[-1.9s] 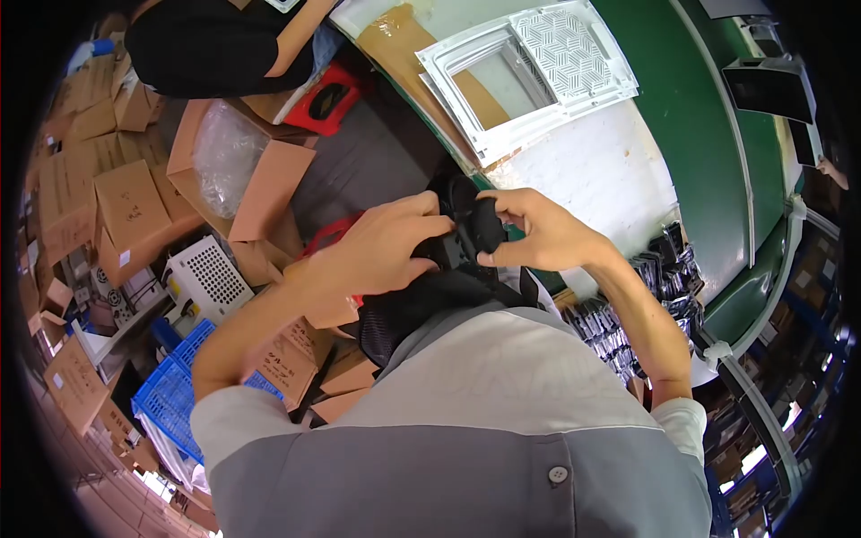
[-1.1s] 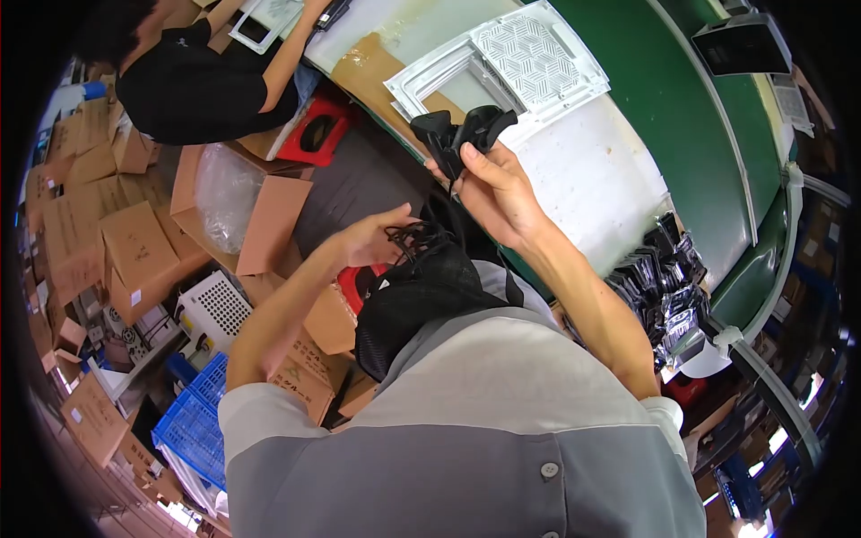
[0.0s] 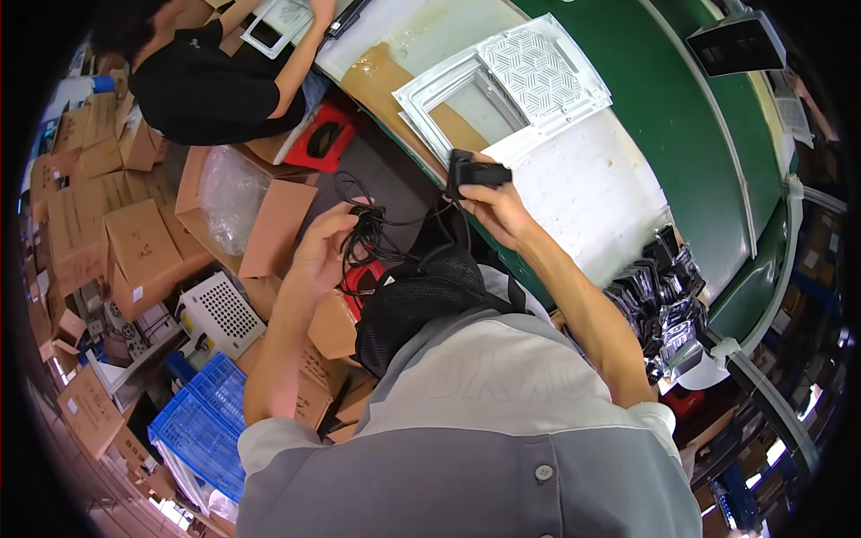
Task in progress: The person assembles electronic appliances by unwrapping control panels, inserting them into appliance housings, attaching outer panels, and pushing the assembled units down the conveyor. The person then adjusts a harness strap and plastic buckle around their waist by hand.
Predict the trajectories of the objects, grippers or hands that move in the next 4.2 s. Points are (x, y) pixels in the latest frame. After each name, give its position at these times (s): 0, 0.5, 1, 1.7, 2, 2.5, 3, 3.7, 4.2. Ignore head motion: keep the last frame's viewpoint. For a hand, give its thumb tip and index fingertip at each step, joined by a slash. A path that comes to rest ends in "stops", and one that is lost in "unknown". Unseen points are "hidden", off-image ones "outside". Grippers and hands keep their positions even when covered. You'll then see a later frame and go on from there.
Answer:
black device with strap: (474, 174) (455, 222) (437, 232) (465, 231) (477, 230) (497, 230) (492, 241) (516, 253) (529, 245)
black cable bundle: (365, 234) (353, 289) (352, 283) (373, 232) hidden hidden hidden (462, 307) (462, 307)
left hand: (353, 214)/(371, 203) (332, 256)/(368, 251) (320, 239)/(344, 238) (357, 210)/(360, 186) (382, 219)/(377, 174) (478, 241)/(470, 241) (457, 246)/(459, 250) (492, 244)/(494, 237) (446, 310)/(444, 289)
right hand: (463, 192)/(462, 160) (479, 223)/(464, 209) (458, 246)/(429, 223) (465, 246)/(449, 234) (466, 240)/(457, 232) (486, 257)/(484, 227) (515, 254)/(510, 223) (519, 282)/(513, 256) (522, 252)/(516, 245)

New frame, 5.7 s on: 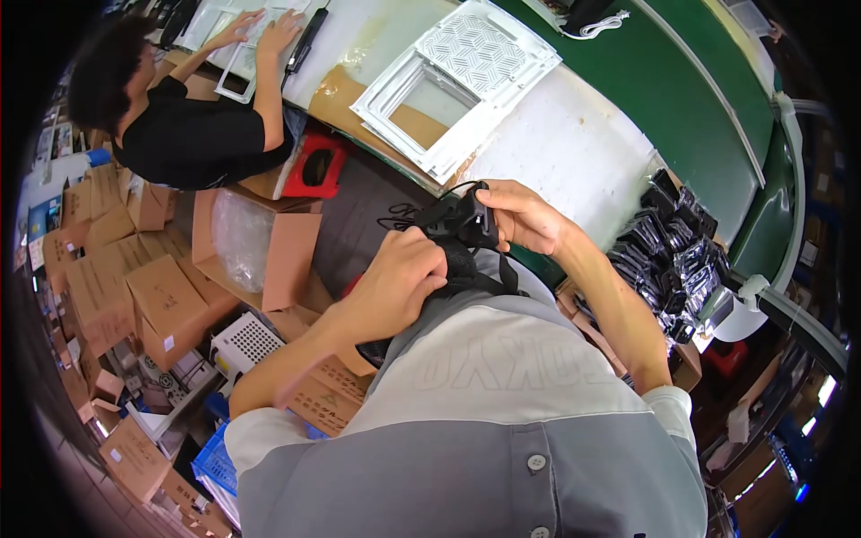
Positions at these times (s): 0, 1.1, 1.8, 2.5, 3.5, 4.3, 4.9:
black device with strap: (472, 219) (467, 255) (469, 274) (485, 270) (495, 263) (463, 261) (462, 261)
black cable bundle: (404, 217) (404, 217) (413, 214) (414, 206) (441, 206) (436, 198) (439, 199)
left hand: (439, 284)/(434, 281) (415, 263)/(423, 248) (419, 270)/(432, 260) (419, 269)/(418, 262) (444, 260)/(439, 254) (435, 244)/(443, 242) (430, 240)/(438, 239)
right hand: (480, 190)/(465, 202) (466, 283)/(471, 259) (475, 297)/(462, 265) (498, 292)/(476, 265) (502, 288)/(483, 256) (460, 285)/(459, 242) (471, 292)/(465, 252)

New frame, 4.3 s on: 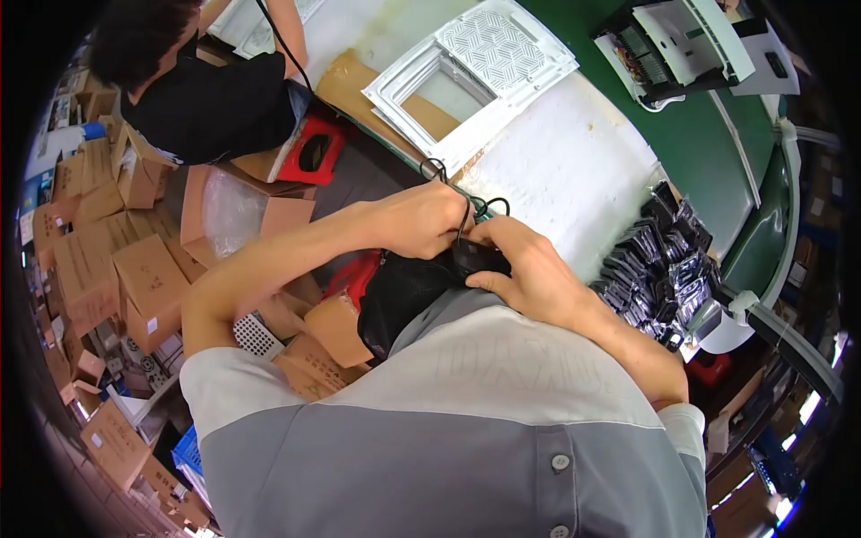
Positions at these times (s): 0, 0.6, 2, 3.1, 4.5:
black device with strap: (479, 257) (475, 257) (467, 254) (516, 221) (500, 266)
left hand: (448, 237)/(456, 236) (442, 233)/(451, 233) (455, 274)/(470, 241) (518, 229)/(511, 199) (480, 279)/(475, 255)
right hand: (474, 281)/(476, 237) (482, 289)/(478, 248) (492, 255)/(492, 256) (521, 247)/(513, 219) (527, 300)/(499, 246)

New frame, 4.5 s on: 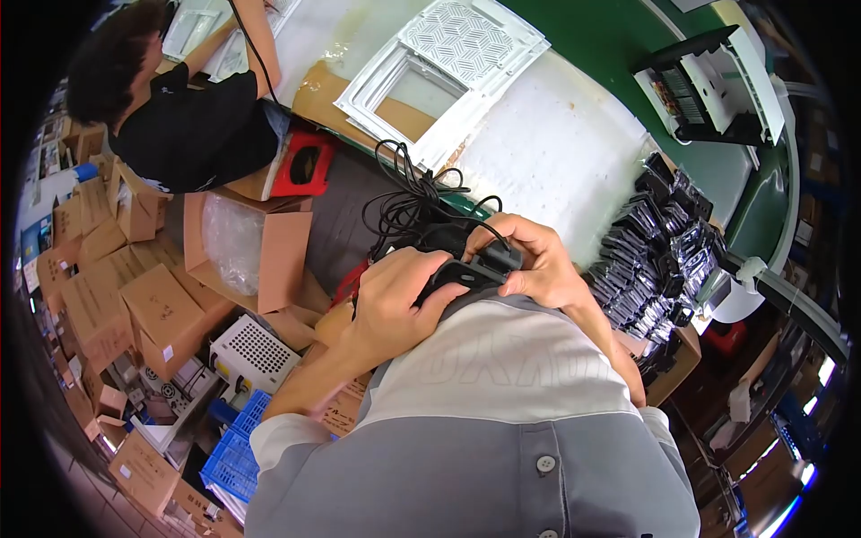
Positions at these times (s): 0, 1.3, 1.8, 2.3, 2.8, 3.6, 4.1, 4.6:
black device with strap: (476, 268) (475, 256) (455, 244) (441, 227) (442, 232) (449, 228) (439, 217) (423, 203)
left hand: (459, 282)/(449, 259) (447, 295)/(443, 266) (439, 275)/(430, 251) (425, 253)/(422, 224) (425, 256)/(425, 223) (431, 246)/(455, 170) (441, 242)/(451, 191) (433, 232)/(433, 174)
right hand: (505, 300)/(475, 246) (490, 279)/(466, 244) (487, 270)/(472, 218) (477, 248)/(464, 209) (458, 264)/(456, 208) (474, 250)/(455, 211) (466, 259)/(468, 233) (466, 243)/(469, 237)

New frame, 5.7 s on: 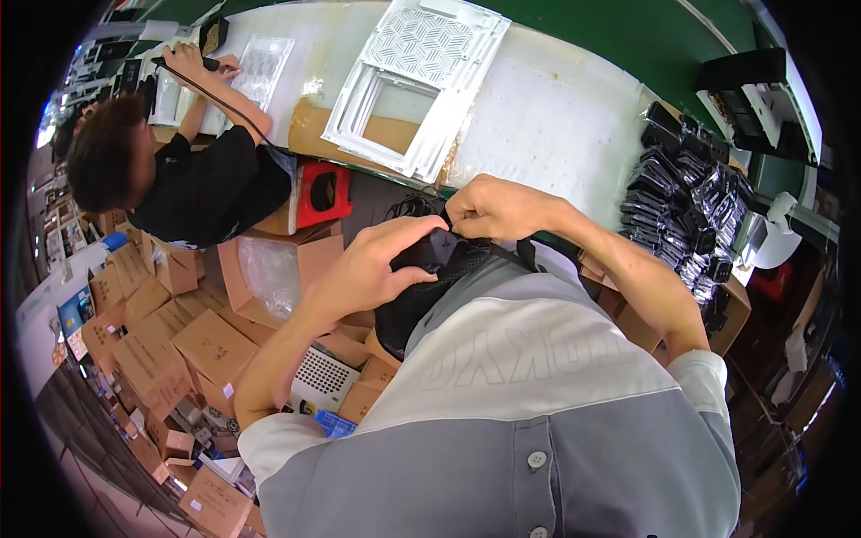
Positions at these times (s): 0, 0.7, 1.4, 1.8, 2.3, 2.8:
black device with strap: (424, 252) (468, 250) (448, 235) (452, 237) hidden hidden
left hand: (431, 282)/(441, 228) (464, 272)/(471, 230) (449, 258)/(448, 224) (460, 257)/(465, 227) (443, 252)/(456, 255) (428, 318)/(447, 309)
right hand: (461, 231)/(471, 229) (480, 223)/(485, 228) (503, 242)/(513, 247) (490, 253)/(492, 255) (483, 271)/(482, 270) (378, 323)/(373, 321)

